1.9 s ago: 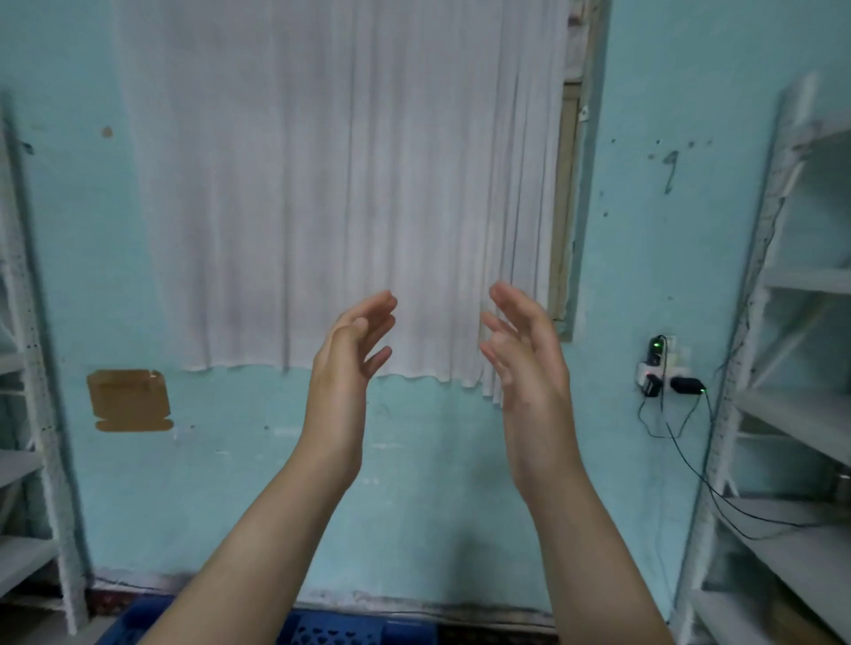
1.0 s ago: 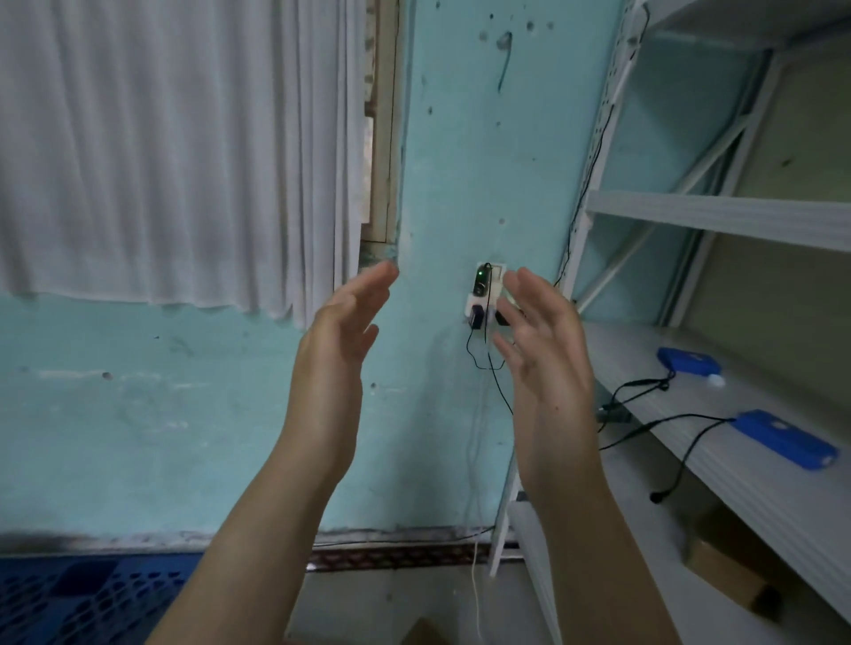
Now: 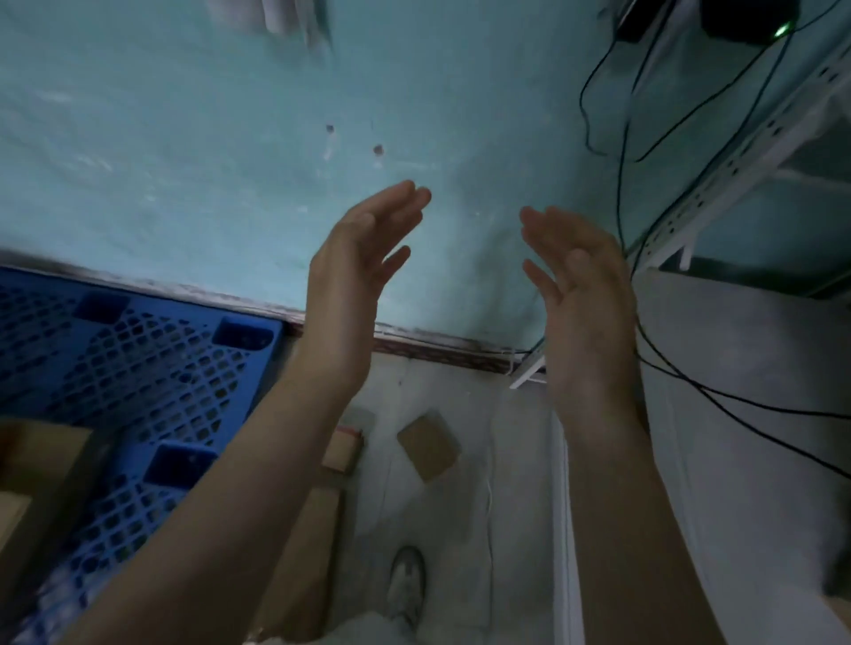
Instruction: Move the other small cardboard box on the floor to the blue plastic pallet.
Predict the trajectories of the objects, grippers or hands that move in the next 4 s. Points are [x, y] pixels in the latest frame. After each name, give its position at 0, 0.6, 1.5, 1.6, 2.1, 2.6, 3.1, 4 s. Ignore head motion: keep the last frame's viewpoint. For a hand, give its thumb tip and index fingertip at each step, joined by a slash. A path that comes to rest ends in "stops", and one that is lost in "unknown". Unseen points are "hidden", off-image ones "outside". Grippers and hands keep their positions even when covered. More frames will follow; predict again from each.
small plain cardboard box: [428, 446] [428, 446] [413, 446] [412, 447] [384, 418] [291, 323] hidden hidden
left hand: [368, 218]/[414, 185] [353, 398]/[368, 387] [402, 438]/[385, 428] [400, 440]/[384, 436] [372, 408]/[358, 401] [271, 296]/[253, 283] unknown
right hand: [564, 245]/[548, 214] [422, 396]/[415, 387] [413, 423]/[413, 409] [411, 426]/[414, 411] [392, 407]/[395, 383] [320, 309]/[327, 273] outside unknown

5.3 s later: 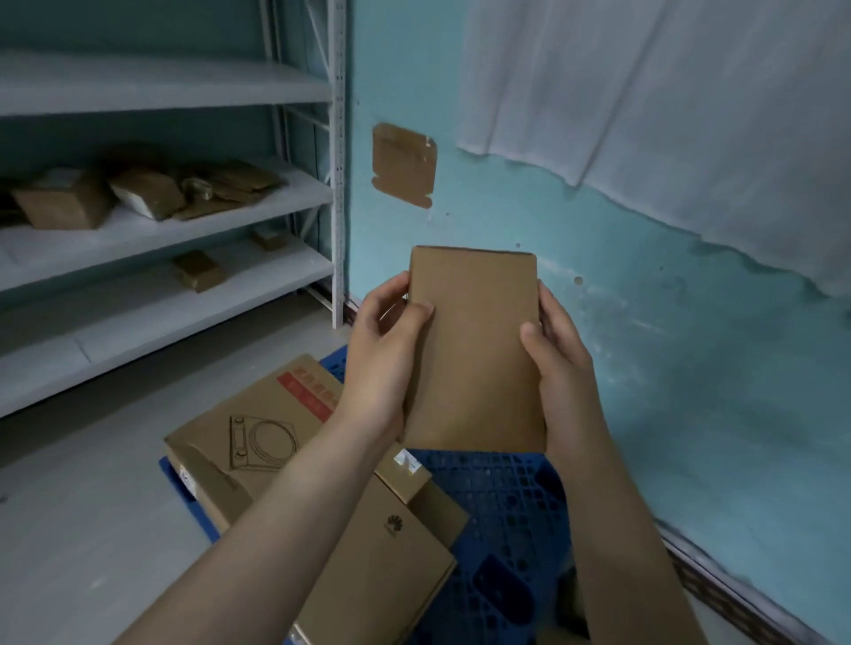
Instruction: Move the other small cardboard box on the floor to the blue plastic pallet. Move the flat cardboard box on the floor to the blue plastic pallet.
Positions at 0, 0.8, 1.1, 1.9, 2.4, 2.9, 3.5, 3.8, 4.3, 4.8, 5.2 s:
small plain cardboard box: [475, 348] [480, 428] [460, 475] [449, 510] stops
left hand: [424, 301]/[415, 275] [451, 421]/[445, 403] [436, 477]/[426, 464] [448, 516]/[439, 499] [442, 513]/[425, 510] [435, 470]/[439, 458] [562, 344]/[586, 325] [733, 401]/[787, 371] outside outside outside
right hand: [520, 325]/[529, 278] [494, 404]/[487, 388] [469, 452]/[463, 439] [454, 492]/[447, 479] [449, 496]/[443, 481] [468, 460]/[465, 447] [631, 375]/[625, 349] outside unknown

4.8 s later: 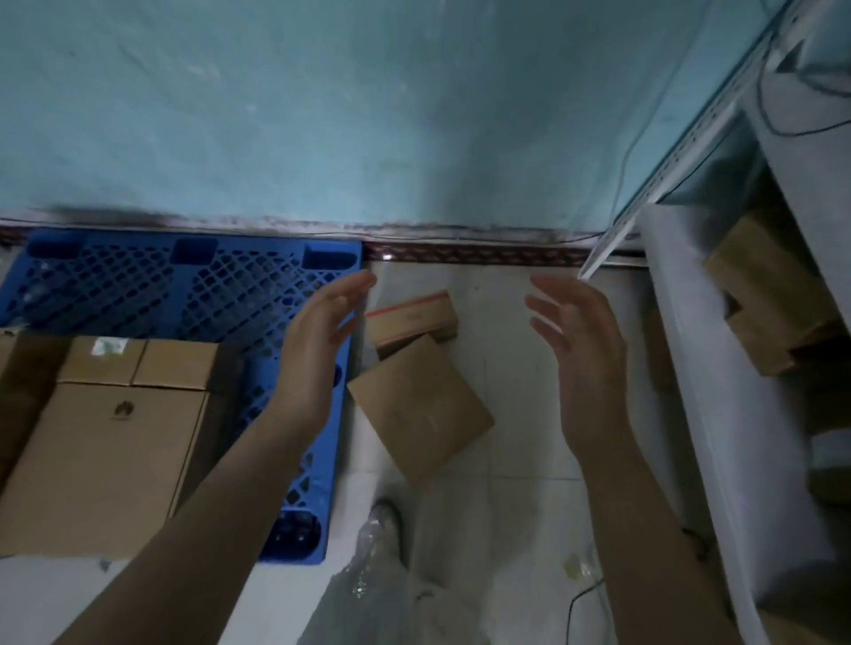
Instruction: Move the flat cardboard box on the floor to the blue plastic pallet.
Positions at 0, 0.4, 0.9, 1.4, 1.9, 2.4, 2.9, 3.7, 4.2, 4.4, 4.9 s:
flat CHANDO cardboard box: [420, 407] [420, 407] [420, 407] [421, 411] [409, 381] [296, 301] outside outside [55, 460] [44, 459] [10, 473]
left hand: [338, 299]/[372, 273] [366, 363]/[379, 354] [379, 398]/[377, 392] [387, 412]/[364, 410] [355, 370]/[319, 365] [142, 283]/[70, 266] outside outside outside outside outside
right hand: [563, 299]/[547, 278] [481, 332]/[472, 325] [446, 372]/[441, 365] [437, 376]/[456, 365] [434, 333]/[458, 318] [358, 213]/[391, 182] outside outside/[62, 379] [88, 438]/[134, 428] [82, 439]/[128, 427] [66, 451]/[115, 437]

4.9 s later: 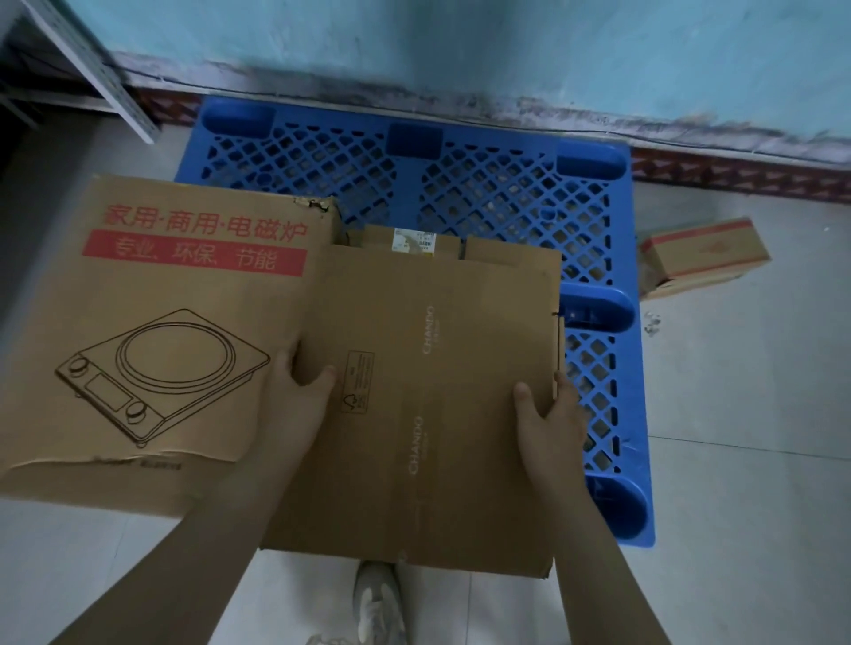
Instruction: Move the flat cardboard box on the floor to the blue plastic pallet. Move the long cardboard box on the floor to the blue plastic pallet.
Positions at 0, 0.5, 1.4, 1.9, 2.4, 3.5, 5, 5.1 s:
flat CHANDO cardboard box: [419, 406] [437, 409] stops
long red-striped cardboard box: [702, 255] [702, 255] [702, 255] [702, 255] [702, 255] [702, 255] [814, 89] [805, 79]
left hand: [333, 365]/[300, 330] [498, 75]/[565, 3] unknown
right hand: [523, 380]/[562, 366] outside unknown

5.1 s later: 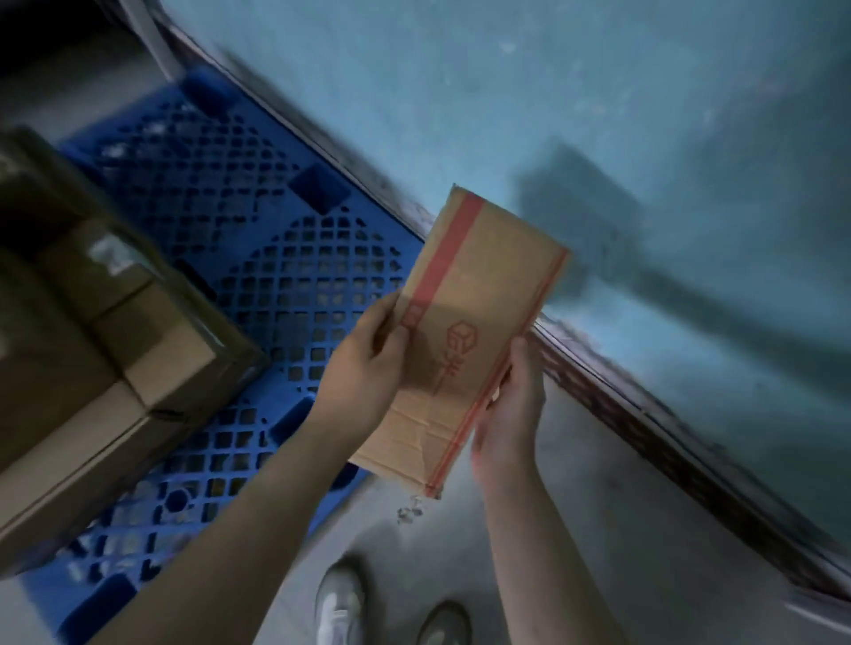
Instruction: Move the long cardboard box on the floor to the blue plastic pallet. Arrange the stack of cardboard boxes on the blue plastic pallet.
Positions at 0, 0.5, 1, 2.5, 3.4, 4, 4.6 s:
long red-striped cardboard box: [455, 342] [173, 321] [56, 242] [11, 228] stops
left hand: [397, 320]/[405, 289] [61, 317]/[72, 288] outside outside unknown
right hand: [505, 340]/[492, 326] [193, 312]/[206, 260] [75, 207]/[86, 183] outside unknown

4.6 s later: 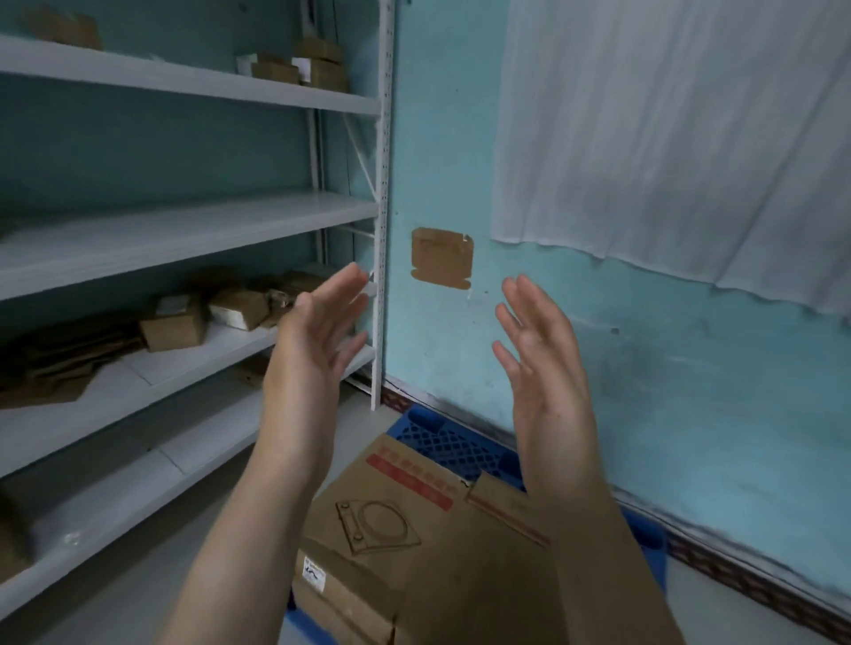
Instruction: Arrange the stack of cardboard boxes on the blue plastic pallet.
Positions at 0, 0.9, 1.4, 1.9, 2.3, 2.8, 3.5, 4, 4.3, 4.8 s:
flat CHANDO cardboard box: [485, 585] [485, 585] [485, 585] [485, 585] [485, 585] [470, 644] outside stops
left hand: [303, 300]/[360, 268] [407, 536]/[426, 540] unknown
right hand: [516, 330]/[507, 275] [439, 612]/[444, 585] unknown

